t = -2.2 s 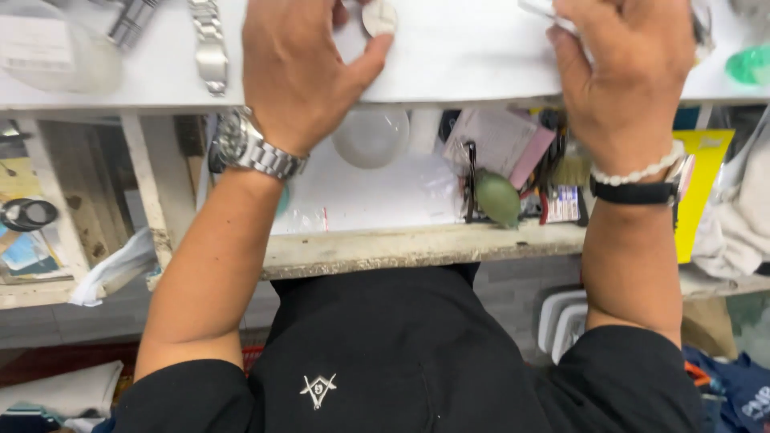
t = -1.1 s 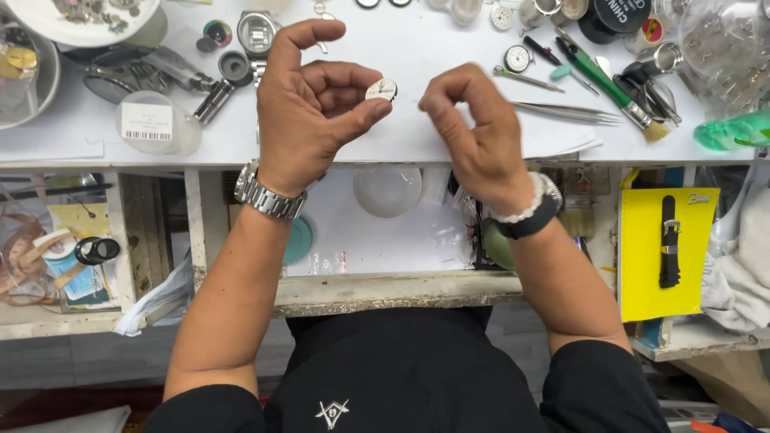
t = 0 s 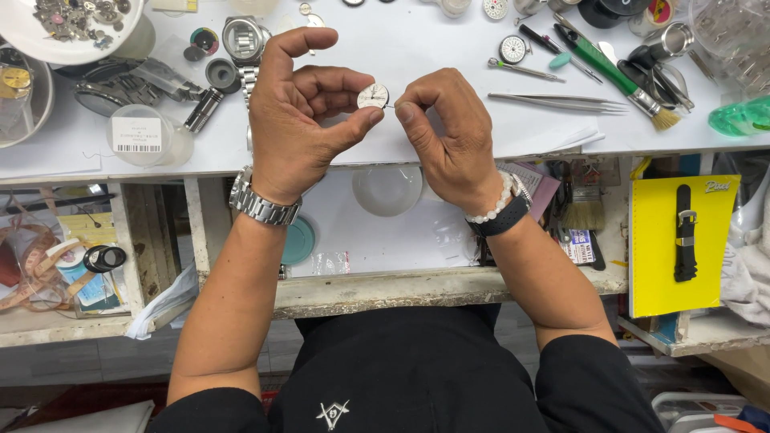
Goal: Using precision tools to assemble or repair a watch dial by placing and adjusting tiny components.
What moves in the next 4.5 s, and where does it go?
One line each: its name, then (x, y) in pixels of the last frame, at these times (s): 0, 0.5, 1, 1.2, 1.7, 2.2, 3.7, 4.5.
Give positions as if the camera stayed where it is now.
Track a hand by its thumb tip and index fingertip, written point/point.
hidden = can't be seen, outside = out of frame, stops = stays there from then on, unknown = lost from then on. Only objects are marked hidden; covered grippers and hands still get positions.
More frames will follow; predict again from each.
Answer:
left hand: (383, 114)/(330, 42) (384, 113)/(332, 46) (392, 119)/(328, 63) (393, 123)/(327, 71) (394, 125)/(328, 71) (394, 128)/(326, 70) (394, 132)/(330, 76) (395, 128)/(336, 79)
right hand: (407, 104)/(406, 113) (400, 105)/(403, 115) (398, 107)/(403, 114) (398, 111)/(400, 108) (400, 111)/(401, 109) (396, 114)/(397, 106) (397, 117)/(398, 117) (405, 117)/(408, 116)

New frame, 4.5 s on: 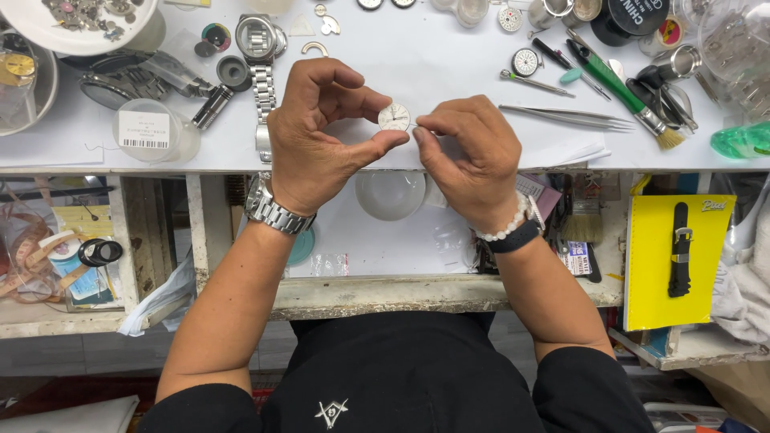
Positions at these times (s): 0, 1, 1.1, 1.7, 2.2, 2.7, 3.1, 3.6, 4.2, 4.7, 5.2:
round white watch dial: (393, 118) (403, 118) (403, 118) (406, 100) (405, 104) (405, 108) stops
black-rimmed watch movement: hidden (402, 120) (402, 120) (405, 102) (405, 106) (405, 111) stops
small winding stem with crown: (415, 125) (460, 104) stops
steel tweezers: (565, 115) (565, 115) (565, 115) (671, 110) (457, 250) (481, 187) (462, 133) (563, 168) (437, 186) (436, 182) (439, 188)
small clear plastic bag: (452, 239) (452, 239) (452, 239) (452, 239) (444, 239) (463, 198) (430, 136) (428, 137) (420, 131) stops
left hand: (408, 136)/(352, 84) (402, 136)/(398, 71) (401, 137)/(398, 68) (412, 118)/(390, 76) (402, 112)/(366, 124) (381, 107)/(400, 68) (398, 149)/(393, 44) (408, 136)/(391, 38) (411, 143)/(392, 39) (408, 134)/(394, 42) (409, 139)/(397, 44)
right hand: (419, 125)/(422, 124) (471, 105)/(479, 93) (517, 101)/(529, 84) (685, 112)/(682, 108) (450, 238)/(441, 234) (446, 187)/(464, 160) (443, 119)/(468, 105) (554, 145)/(525, 125) (427, 172)/(430, 155) (424, 170)/(427, 154) (427, 176)/(429, 158)

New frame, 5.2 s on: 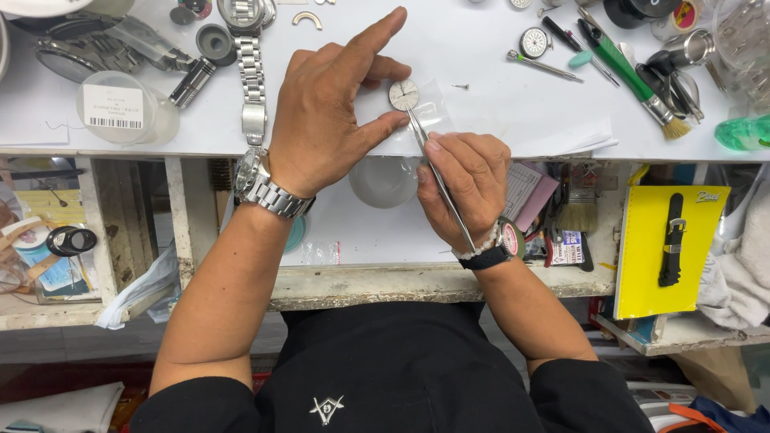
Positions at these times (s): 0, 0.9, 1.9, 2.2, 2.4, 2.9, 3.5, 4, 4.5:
steel tweezers: (440, 180) (436, 176) (432, 168) (431, 165) (433, 168) (433, 169) (432, 169) (450, 188) (559, 178)
small clear plastic bag: (425, 117) (425, 118) (427, 115) (429, 115) (429, 114) (431, 115) (430, 115) (437, 133) (563, 127)
left hand: (406, 125)/(397, 19) (405, 124)/(398, 24) (406, 105)/(402, 84) (405, 104)/(403, 89) (403, 106)/(403, 87) (405, 104)/(406, 89) (402, 105)/(405, 94) (407, 114)/(404, 83) (419, 110)/(391, 88)
right hand: (426, 167)/(429, 147) (424, 162)/(425, 145) (419, 160)/(422, 143) (420, 158)/(422, 142) (421, 157)/(424, 143) (423, 156)/(423, 141) (420, 155)/(423, 143) (431, 191)/(441, 158) (529, 170)/(562, 143)

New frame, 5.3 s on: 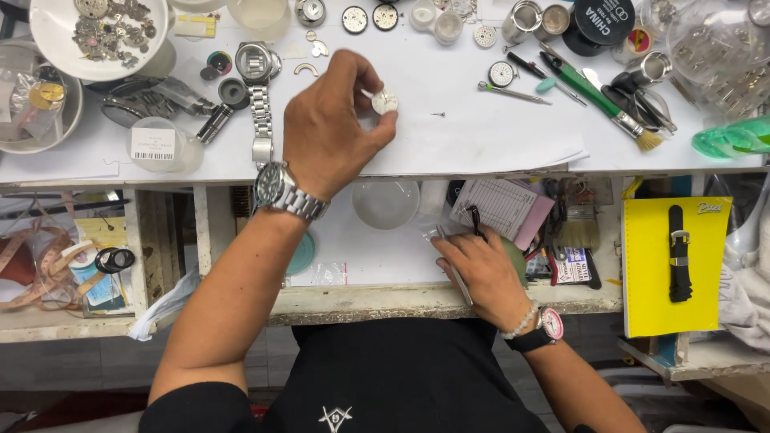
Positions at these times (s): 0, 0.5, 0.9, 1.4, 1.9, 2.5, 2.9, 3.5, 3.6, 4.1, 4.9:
steel tweezers: (455, 267) (461, 266) (461, 264) (487, 268) (478, 252) (441, 182) (434, 175) stops
left hand: (387, 111)/(369, 86) (359, 45)/(383, 10) (368, 21)/outside (381, 113)/(370, 44) (382, 119)/(369, 52) (382, 126)/(376, 50) (383, 125)/(375, 52) (383, 127)/(377, 54) (383, 126)/(377, 54) (383, 125)/(378, 56) (386, 122)/(383, 62)
right hand: (442, 260)/(436, 242) (450, 257)/(443, 238) (450, 255)/(444, 237) (465, 250)/(465, 234) (458, 241)/(460, 217) (425, 167)/(432, 152) (420, 161)/(423, 147) stops

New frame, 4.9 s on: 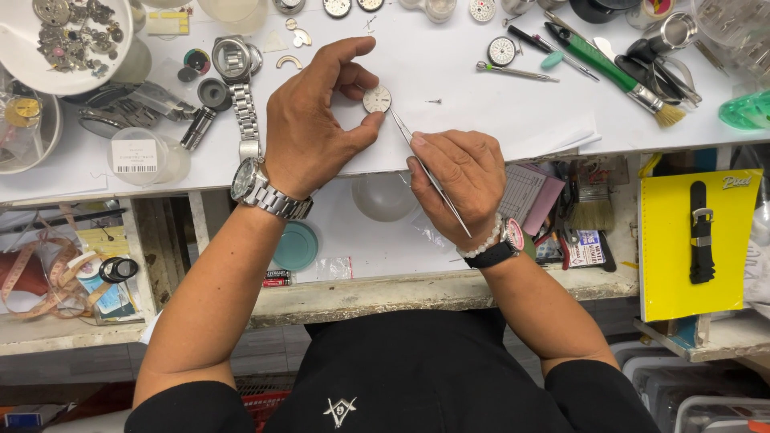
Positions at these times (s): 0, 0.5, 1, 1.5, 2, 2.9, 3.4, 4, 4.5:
round white watch dial: (377, 100) (358, 79) (305, 75) (309, 80) (321, 82) stops
steel tweezers: (431, 173) (430, 175) (425, 178) (426, 179) (390, 150) (386, 145) (389, 166) stops
left hand: (376, 113)/(367, 48) (362, 96)/(355, 47) (282, 82)/(302, 45) (282, 80)/(312, 53) (299, 84)/(322, 46) (304, 86)/(329, 51) (303, 85)/(324, 49) (303, 87)/(323, 52) (310, 94)/(316, 56)
right hand: (415, 155)/(414, 141) (412, 159)/(417, 147) (409, 162)/(415, 151) (411, 164)/(416, 151) (370, 136)/(365, 116) (367, 128)/(362, 110) (376, 155)/(372, 142) stops

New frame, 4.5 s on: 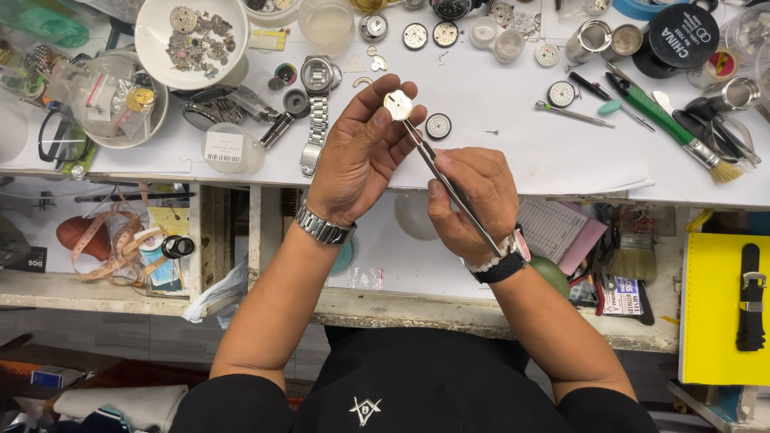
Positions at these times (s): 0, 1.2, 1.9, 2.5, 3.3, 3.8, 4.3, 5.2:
round white watch dial: (397, 105) (395, 105) (345, 77) (391, 188) (406, 181) (409, 186) (406, 188) (403, 181)
steel tweezers: (452, 189) (466, 204) (482, 251) (464, 278) (491, 259) (478, 253) (471, 265) (455, 265)
left hand: (386, 115)/(395, 83) (384, 116)/(389, 82) (347, 86)/(336, 63) (392, 200)/(383, 176) (395, 187)/(396, 144) (395, 190)/(408, 161) (390, 186)/(410, 163) (387, 182)/(403, 159)
right hand: (439, 180)/(439, 164) (453, 198)/(454, 182) (463, 232)/(460, 222) (443, 268)/(434, 251) (463, 249)/(476, 230) (459, 244)/(470, 229) (447, 253)/(453, 242) (441, 253)/(438, 253)

